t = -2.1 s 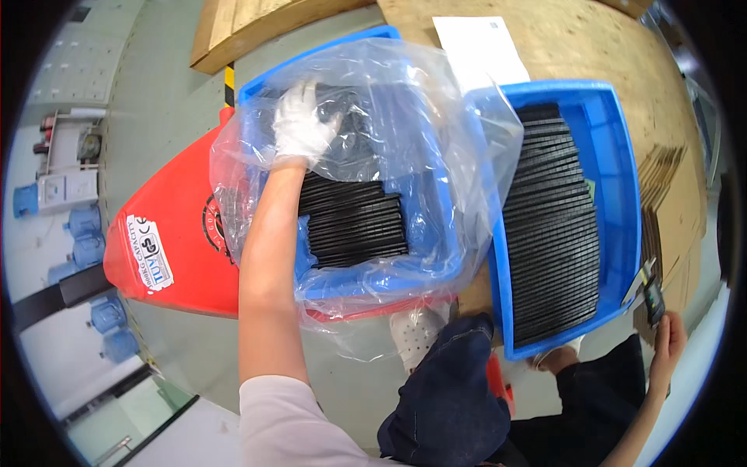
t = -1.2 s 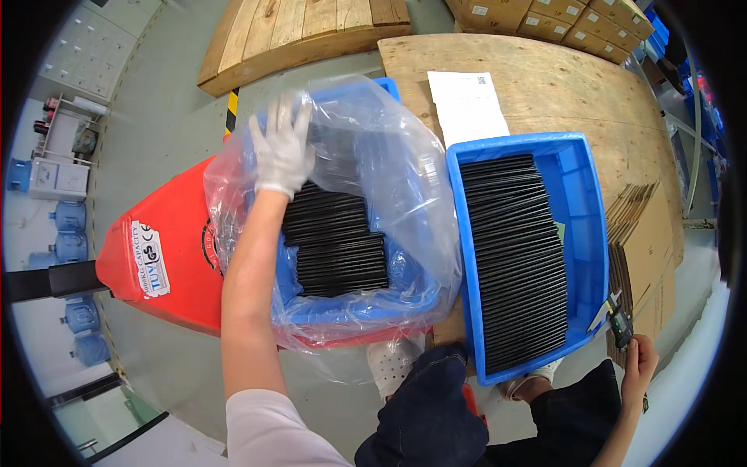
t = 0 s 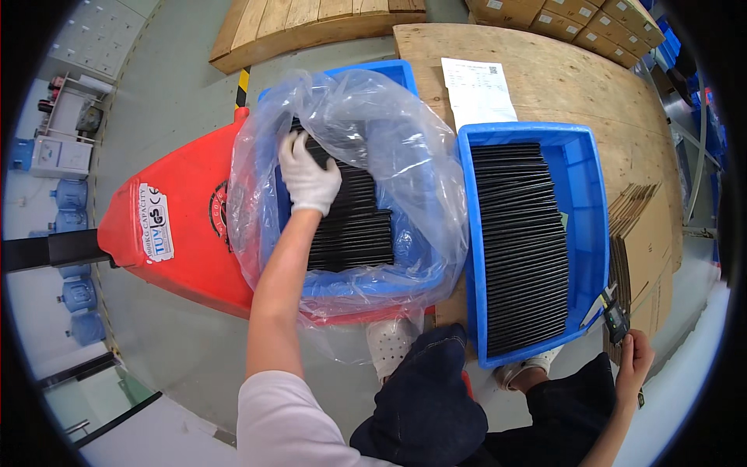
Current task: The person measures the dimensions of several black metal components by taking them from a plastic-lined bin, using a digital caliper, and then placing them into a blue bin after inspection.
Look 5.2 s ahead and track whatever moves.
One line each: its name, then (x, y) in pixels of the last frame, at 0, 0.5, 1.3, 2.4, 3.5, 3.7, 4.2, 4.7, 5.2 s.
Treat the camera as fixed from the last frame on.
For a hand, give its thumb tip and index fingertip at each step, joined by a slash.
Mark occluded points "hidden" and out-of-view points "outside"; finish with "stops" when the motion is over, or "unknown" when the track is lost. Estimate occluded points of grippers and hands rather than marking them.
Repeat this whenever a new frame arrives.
digital caliper: (615, 320) (614, 316) (614, 321) (616, 342) (616, 413) (618, 423) (637, 372) (619, 375) (613, 383)
bunch of black metal rods: hidden hidden hidden (393, 226) (389, 304) (515, 366) (545, 392) (536, 400) (530, 412)
left hand: (337, 155)/(314, 131) (346, 172)/(328, 131) (343, 197)/(339, 178) (402, 214)/(401, 213) (328, 267)/(355, 221) (537, 357)/(549, 310) (556, 392)/(571, 376) (542, 395)/(562, 381) (536, 399)/(562, 391)
right hand: (629, 336)/(624, 340) (627, 331)/(622, 335) (627, 335)/(622, 338) (628, 360)/(624, 359) (606, 426)/(631, 414) (603, 436)/(631, 421) (613, 403)/(636, 385) (603, 402)/(626, 384) (594, 412)/(618, 398)

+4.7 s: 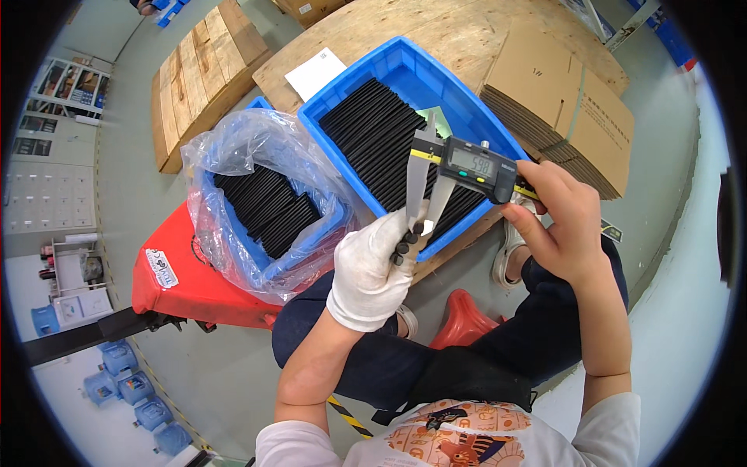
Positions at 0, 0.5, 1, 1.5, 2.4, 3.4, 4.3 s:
digital caliper: (490, 172) (493, 184) (496, 180) (495, 181) (493, 188) (500, 200) (502, 184)
bunch of black metal rods: (406, 243) (408, 256) (402, 246) (408, 246) (415, 251) (431, 270) (418, 249)
left hand: (415, 237)/(418, 213) (415, 244)/(419, 220) (418, 234)/(424, 201) (418, 233)/(423, 208) (435, 246)/(442, 210) (451, 279)/(465, 258) (442, 255)/(450, 234)
right hand: (504, 210)/(518, 175) (499, 226)/(531, 197) (507, 219)/(530, 183) (499, 223)/(540, 200) (508, 221)/(528, 189) (515, 231)/(537, 198) (513, 223)/(533, 196)

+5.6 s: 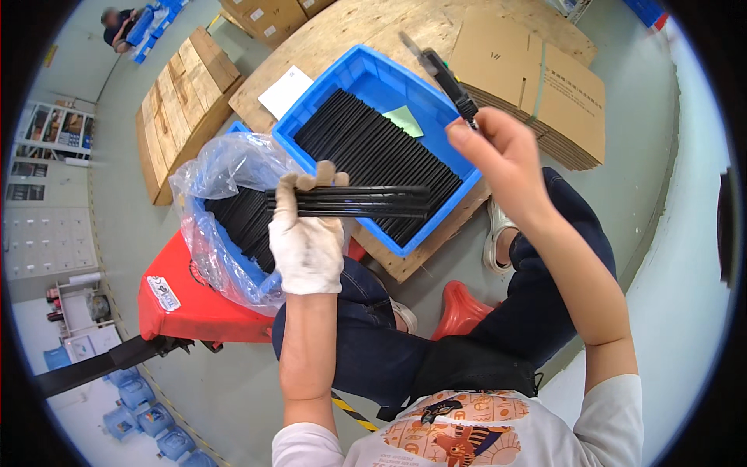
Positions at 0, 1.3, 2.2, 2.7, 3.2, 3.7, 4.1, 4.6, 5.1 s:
digital caliper: (453, 89) (384, 175) (432, 166) (432, 171) (439, 163) (438, 186) (438, 199) (443, 179) (441, 185)
bunch of black metal rods: (348, 202) (393, 271) (357, 258) (355, 258) (359, 257) (375, 277) (376, 287) (368, 261) (371, 262)
left hand: (278, 186)/(296, 184) (415, 264)/(430, 250) (372, 250)/(370, 224) (380, 250)/(372, 223) (382, 251)/(376, 214) (402, 276)/(414, 244) (407, 290)/(425, 263) (402, 263)/(404, 229) (401, 262)/(402, 226)
right hand: (446, 139)/(454, 144) (398, 218)/(391, 214) (451, 202)/(468, 169) (461, 206)/(484, 181) (458, 201)/(479, 174) (463, 214)/(487, 185) (462, 225)/(495, 197) (466, 211)/(484, 180) (459, 215)/(500, 194)

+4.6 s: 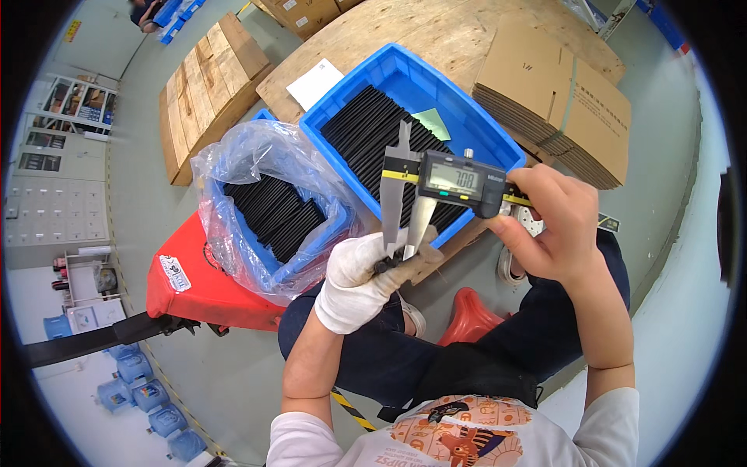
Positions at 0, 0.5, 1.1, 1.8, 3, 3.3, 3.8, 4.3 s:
digital caliper: (473, 186) (470, 191) (468, 191) (457, 205) (524, 82) (518, 90) (469, 88) (467, 95)
bunch of black metal rods: (390, 260) (392, 261) (395, 261) (402, 268) (408, 166) (395, 158) (344, 165) (328, 166)
left hand: (423, 266)/(429, 232) (423, 265)/(427, 228) (428, 264)/(433, 227) (427, 276)/(435, 239) (392, 120)/(396, 123) (338, 123)/(342, 121) (302, 146)/(305, 151) (287, 154)/(285, 161)
right hand: (493, 219)/(512, 190) (485, 223)/(527, 207) (488, 226)/(515, 196) (479, 233)/(514, 209) (537, 115)/(547, 122) (511, 111)/(518, 105) (494, 121)/(491, 104) (500, 124)/(498, 113)

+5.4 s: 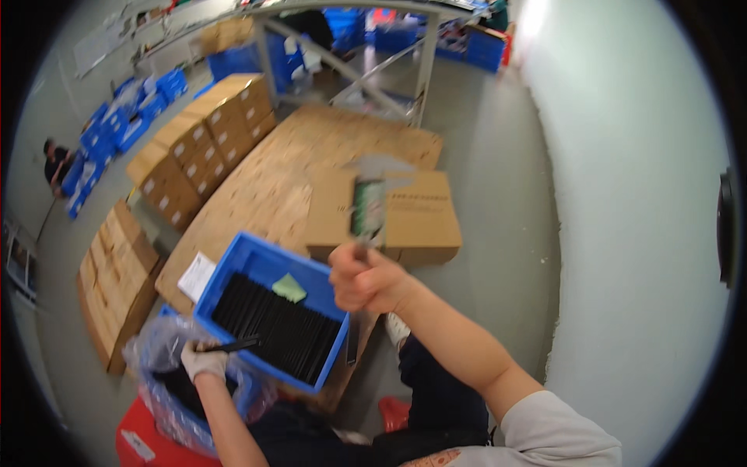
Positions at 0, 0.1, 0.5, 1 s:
digital caliper: (366, 219) (379, 217) (369, 240) (337, 227)
bunch of black metal rods: (228, 346) (231, 345) (234, 353) (212, 328)
left hand: (190, 339)/(193, 351) (195, 337)/(196, 347) (194, 344)/(196, 352) (182, 303)/(192, 308)
right hand: (349, 286)/(363, 277) (383, 290)/(378, 279) (403, 313)/(383, 301) (325, 258)/(321, 271)

